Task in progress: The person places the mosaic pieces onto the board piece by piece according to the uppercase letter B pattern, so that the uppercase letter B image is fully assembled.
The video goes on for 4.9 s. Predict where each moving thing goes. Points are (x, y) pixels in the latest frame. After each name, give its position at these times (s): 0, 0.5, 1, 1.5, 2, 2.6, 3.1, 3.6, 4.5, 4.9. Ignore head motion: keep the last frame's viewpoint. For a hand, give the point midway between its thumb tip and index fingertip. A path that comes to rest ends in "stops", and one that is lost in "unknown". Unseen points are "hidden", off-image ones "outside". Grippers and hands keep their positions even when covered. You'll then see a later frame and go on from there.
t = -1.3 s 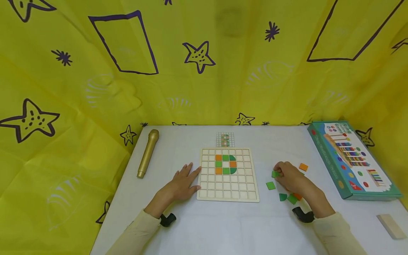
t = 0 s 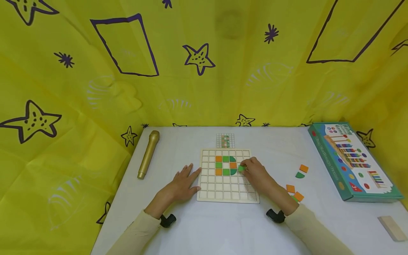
light green square tile: (241, 169) (220, 178) stops
orange square tile: (304, 169) (304, 169) (304, 169) (304, 169) (296, 165) (286, 162) (271, 164) (239, 173) (227, 179) (226, 179)
right hand: (244, 170) (224, 181) (222, 183) (269, 164) (305, 167) (291, 164) (273, 164) (242, 173) (231, 183) (266, 171)

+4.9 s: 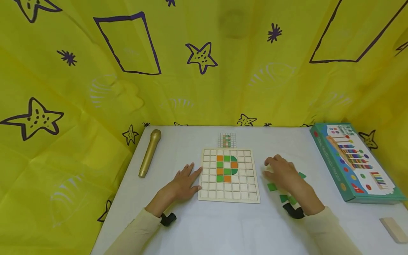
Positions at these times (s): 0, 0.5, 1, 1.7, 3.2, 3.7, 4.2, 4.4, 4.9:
dark green quarter-circle tile: (302, 176) (300, 174) (283, 170) (275, 170) (235, 178) stops
orange square tile: (292, 189) (292, 189) (292, 189) (292, 189) (292, 189) (291, 187) (290, 185) (288, 184) (279, 178)
right hand: (267, 171) (304, 176) (287, 171) (277, 171) (238, 183) (283, 180) (291, 184) (291, 184) (282, 180)

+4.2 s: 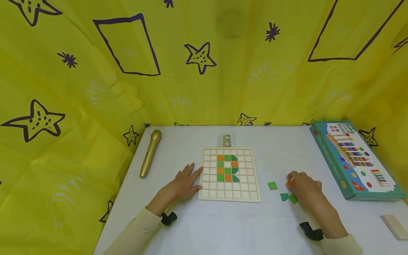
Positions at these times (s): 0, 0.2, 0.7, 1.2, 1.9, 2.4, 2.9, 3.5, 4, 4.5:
orange square tile: (290, 184) (288, 182) (279, 177) (246, 174) (221, 185) stops
light green square tile: (273, 186) (273, 186) (273, 186) (273, 186) (273, 186) (273, 186) (273, 185) (273, 184) (268, 182) (243, 185)
right hand: (292, 183) (291, 182) (282, 179) (248, 175) (224, 189) (226, 188) (274, 182) (276, 186) (271, 183) (247, 188)

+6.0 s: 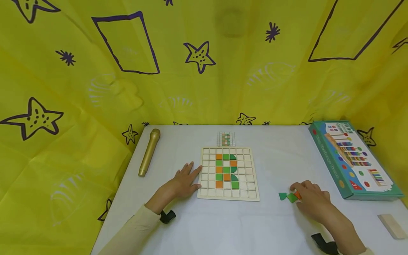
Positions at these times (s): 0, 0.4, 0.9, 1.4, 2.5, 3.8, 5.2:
light green square tile: (292, 198) (287, 194) (287, 191) (280, 183) (220, 191) stops
orange square tile: (298, 195) (298, 195) (298, 195) (298, 195) (298, 195) (299, 197) (243, 185)
right hand: (296, 196) (288, 195) (289, 193) (282, 185) (224, 196) (302, 195) (245, 188)

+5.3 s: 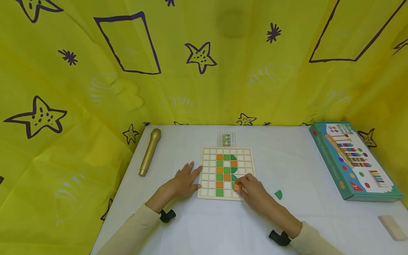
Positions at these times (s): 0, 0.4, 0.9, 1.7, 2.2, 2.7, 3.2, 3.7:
orange square tile: (238, 187) (230, 192) stops
dark green quarter-circle tile: (279, 194) (279, 194) (279, 194) (278, 193) (277, 192) (275, 192) (257, 192) hidden
right hand: (240, 190) (233, 197) (236, 196) (280, 197) (277, 196) (276, 196) (259, 194) unknown

